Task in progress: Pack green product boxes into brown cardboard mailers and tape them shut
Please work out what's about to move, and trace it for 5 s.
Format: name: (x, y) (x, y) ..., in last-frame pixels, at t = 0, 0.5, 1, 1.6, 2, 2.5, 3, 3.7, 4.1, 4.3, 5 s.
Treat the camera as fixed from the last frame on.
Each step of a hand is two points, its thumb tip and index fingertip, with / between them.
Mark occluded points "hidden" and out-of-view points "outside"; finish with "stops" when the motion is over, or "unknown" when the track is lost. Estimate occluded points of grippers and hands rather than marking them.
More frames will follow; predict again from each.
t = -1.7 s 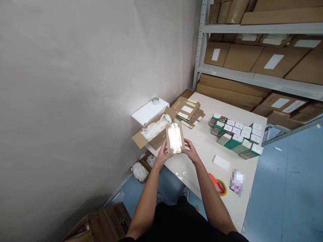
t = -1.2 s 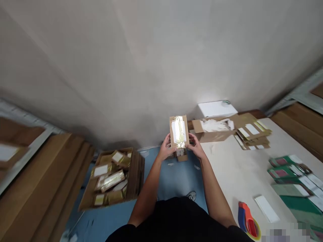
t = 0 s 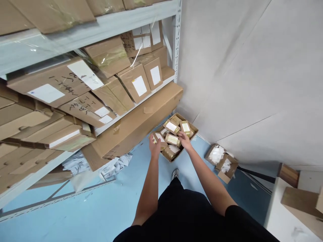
left hand: (160, 138)/(152, 133) (197, 135)/(193, 127) (303, 191)/(299, 179) outside outside outside outside unknown
right hand: (178, 138)/(178, 132) (209, 142)/(211, 134) (322, 219)/outside outside outside outside outside outside outside outside outside

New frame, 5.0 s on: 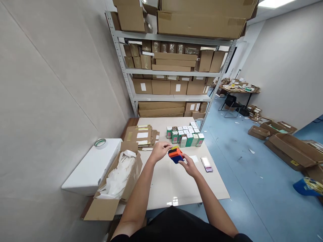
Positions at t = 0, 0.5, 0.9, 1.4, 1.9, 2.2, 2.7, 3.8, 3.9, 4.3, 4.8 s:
orange and blue tape dispenser: (176, 155) (172, 154) (160, 147) (124, 161) (96, 170) (93, 172) (90, 168) stops
green product box: (183, 141) (183, 141) (183, 141) (183, 141) (183, 141) (183, 141) (183, 141) (183, 141) (184, 140) (181, 143) (177, 148)
left hand: (173, 146)/(174, 149) (168, 145)/(169, 140) (134, 146)/(131, 138) (79, 176)/(79, 171) (37, 209)/(39, 201) (47, 200)/(51, 192) (118, 157)/(120, 153) (182, 141)/(183, 138) (184, 140)/(185, 136) (182, 145)/(182, 140) (177, 148)/(176, 143)
right hand: (180, 161)/(178, 156) (174, 160)/(173, 156) (161, 153)/(161, 149) (123, 167)/(125, 163) (93, 176)/(93, 174) (92, 178)/(90, 172) (140, 164)/(141, 158) (188, 139)/(190, 134) (189, 139)/(190, 134) (186, 143)/(186, 138) (181, 147)/(181, 142)

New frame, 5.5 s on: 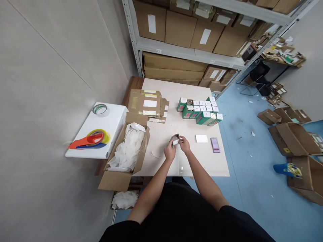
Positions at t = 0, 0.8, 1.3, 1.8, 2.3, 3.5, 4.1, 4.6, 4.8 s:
green product box: (175, 141) (173, 148) (174, 149) stops
light green tumbler: hidden hidden (173, 148) (173, 148) (173, 150) (189, 148) (200, 144) (206, 141) (206, 140)
left hand: (175, 146)/(173, 140) (172, 152)/(173, 141) (175, 153)/(172, 145) (175, 154)/(172, 145) (175, 155)/(173, 146) (192, 149)/(180, 126) (210, 145)/(186, 113) (218, 142)/(188, 111) (217, 141)/(185, 110)
right hand: (178, 141)/(178, 137) (176, 146)/(172, 144) (178, 147)/(179, 142) (173, 152)/(173, 146) (172, 153)/(175, 147) (192, 141)/(192, 131) (196, 156)/(211, 127) (201, 155)/(215, 129) (201, 155)/(213, 128)

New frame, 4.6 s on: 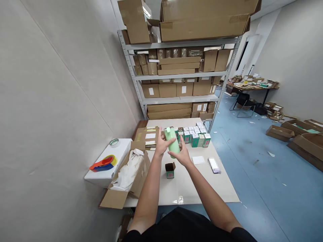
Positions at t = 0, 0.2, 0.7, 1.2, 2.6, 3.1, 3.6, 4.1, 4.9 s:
light green tumbler: (172, 142) (171, 141) (172, 141) (170, 141) (167, 142) (168, 143) (168, 145) (168, 157) (170, 169)
left hand: (174, 138)/(160, 127) (173, 137)/(157, 126) (172, 138)/(156, 126) (172, 136)/(158, 125) (169, 136)/(158, 127) (168, 139)/(156, 129) (169, 140)/(163, 131) (169, 154)/(165, 145) (171, 171)/(169, 164)
right hand: (170, 152)/(181, 135) (170, 152)/(179, 135) (168, 151)/(180, 134) (169, 151)/(179, 133) (166, 150)/(175, 134) (166, 150)/(175, 135) (165, 151)/(173, 137) (175, 161)/(177, 156) (174, 167)/(176, 171)

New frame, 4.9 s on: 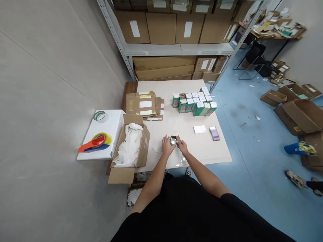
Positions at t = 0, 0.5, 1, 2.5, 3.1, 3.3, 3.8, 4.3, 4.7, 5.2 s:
orange and blue tape dispenser: (96, 143) (96, 143) (96, 143) (96, 143) (96, 142) (100, 136) (158, 128) (199, 142) (212, 149) (216, 150)
green product box: (174, 141) (171, 141) (171, 141) (163, 129) stops
right hand: (177, 141)/(180, 144) (174, 144)/(174, 139) (173, 141)/(176, 141) (126, 142)/(122, 136) (104, 146)/(102, 145) (108, 141)/(107, 140) (159, 134)/(158, 132) (198, 147)/(197, 145) (211, 153)/(211, 150) (205, 137)/(205, 131)

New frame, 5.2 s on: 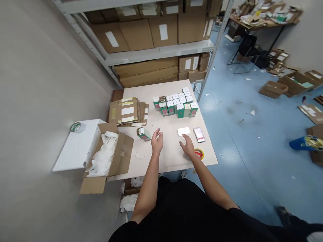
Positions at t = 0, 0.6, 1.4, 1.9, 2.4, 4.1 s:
flat brown cardboard mailer: (124, 111) (124, 111) (124, 111) (124, 112) (124, 110) (148, 135)
left hand: (161, 133)/(159, 130) (115, 138)/(115, 135) unknown
right hand: (181, 142)/(182, 135) (141, 131)/(141, 124) (123, 119)/(124, 113) (134, 121)/(133, 116) (134, 119)/(135, 114) (167, 136)/(168, 130)

